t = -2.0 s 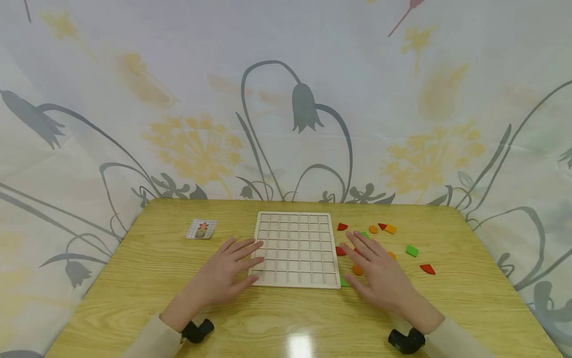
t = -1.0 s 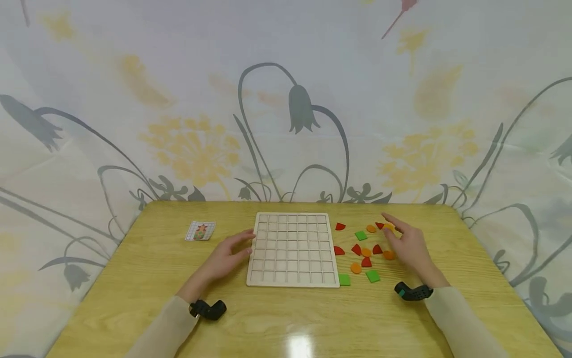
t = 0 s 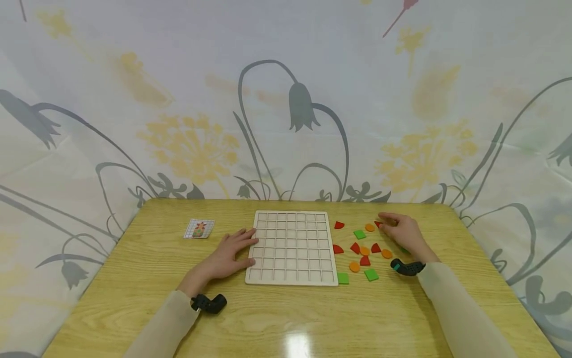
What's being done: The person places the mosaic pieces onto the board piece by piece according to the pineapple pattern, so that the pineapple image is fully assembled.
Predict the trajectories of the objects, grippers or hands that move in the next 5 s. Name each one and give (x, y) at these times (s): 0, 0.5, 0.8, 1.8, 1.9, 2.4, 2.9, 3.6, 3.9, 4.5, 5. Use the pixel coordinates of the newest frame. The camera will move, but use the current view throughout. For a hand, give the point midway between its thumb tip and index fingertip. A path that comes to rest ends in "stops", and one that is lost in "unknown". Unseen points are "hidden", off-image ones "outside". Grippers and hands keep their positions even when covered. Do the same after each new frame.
red triangle piece: (377, 224) (378, 224) (378, 223) (380, 221) (378, 220) (349, 219) (314, 222) (294, 223) stops
right hand: (380, 219) (380, 220) (380, 221) (379, 220) (377, 218) (349, 219) (312, 223) (292, 224) (292, 225) stops

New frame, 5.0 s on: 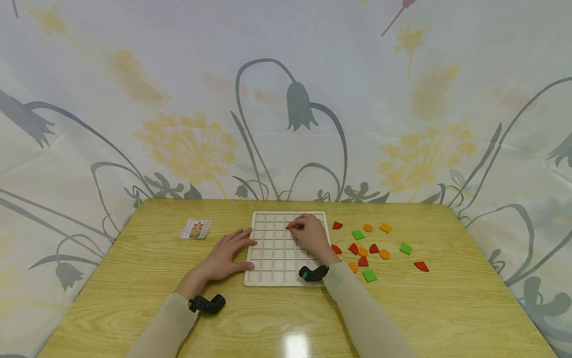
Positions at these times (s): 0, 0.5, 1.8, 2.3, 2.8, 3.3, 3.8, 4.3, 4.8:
orange square piece: (385, 227) (385, 227) (385, 227) (384, 229) (384, 225) (354, 220) (311, 228) (290, 234) (290, 234)
right hand: (292, 229) (299, 220) (386, 223) (386, 226) (384, 222) (355, 218) (313, 228) (294, 234) (294, 235)

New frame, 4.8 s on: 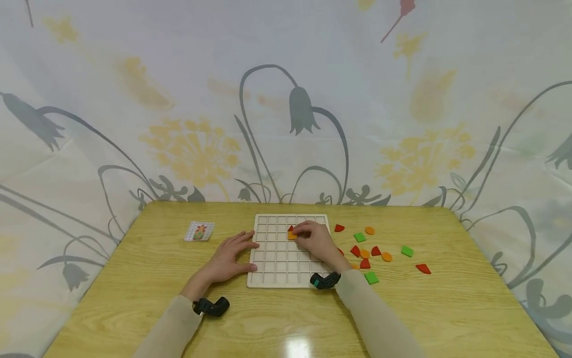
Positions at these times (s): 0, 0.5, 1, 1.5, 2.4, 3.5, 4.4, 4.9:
red quarter-circle piece: (339, 228) (339, 228) (339, 228) (339, 228) (339, 228) (339, 229) (327, 229) (308, 234)
right hand: (296, 237) (296, 237) (296, 237) (322, 229) (342, 225) (340, 228) (327, 229) (308, 233)

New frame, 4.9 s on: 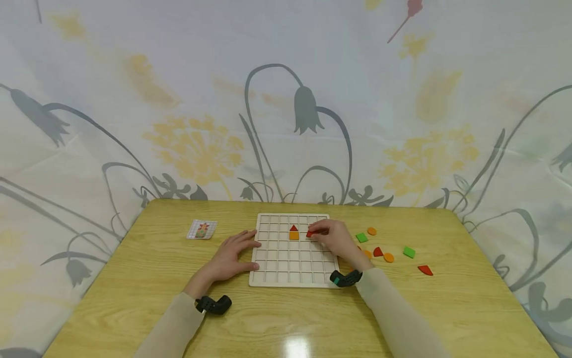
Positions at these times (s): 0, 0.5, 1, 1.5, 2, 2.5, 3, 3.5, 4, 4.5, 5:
red quarter-circle piece: (341, 252) (341, 252) (341, 252) (341, 252) (341, 252) (341, 252) (341, 252) (339, 251) (345, 244) (336, 239) (310, 231)
right hand: (311, 233) (305, 235) (303, 234) (304, 234) (306, 231) (329, 226) (341, 242) (338, 251) (342, 247) (333, 241) (309, 233)

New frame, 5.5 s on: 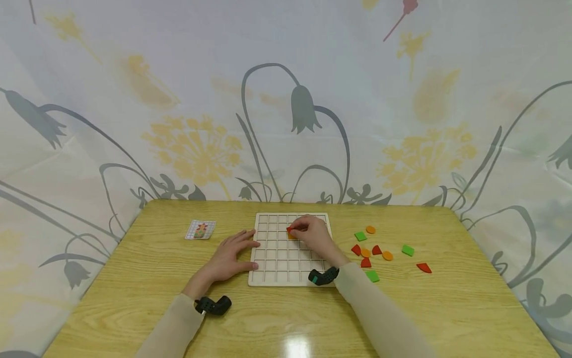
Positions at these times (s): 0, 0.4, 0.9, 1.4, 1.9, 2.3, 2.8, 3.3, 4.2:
right hand: (292, 230) (284, 233) (284, 235) (285, 236) (286, 235) (287, 234) (295, 224) (328, 220) (375, 227)

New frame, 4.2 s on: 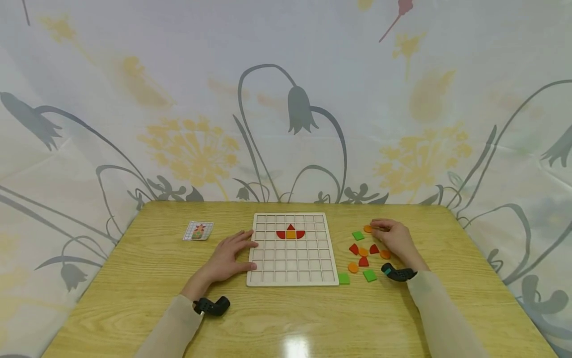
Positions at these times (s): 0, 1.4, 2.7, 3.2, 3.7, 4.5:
orange circle piece: (367, 229) (367, 228) (324, 236) (296, 245) (292, 245) (291, 244)
right hand: (373, 226) (368, 228) (326, 234) (297, 245) (293, 247) (292, 246)

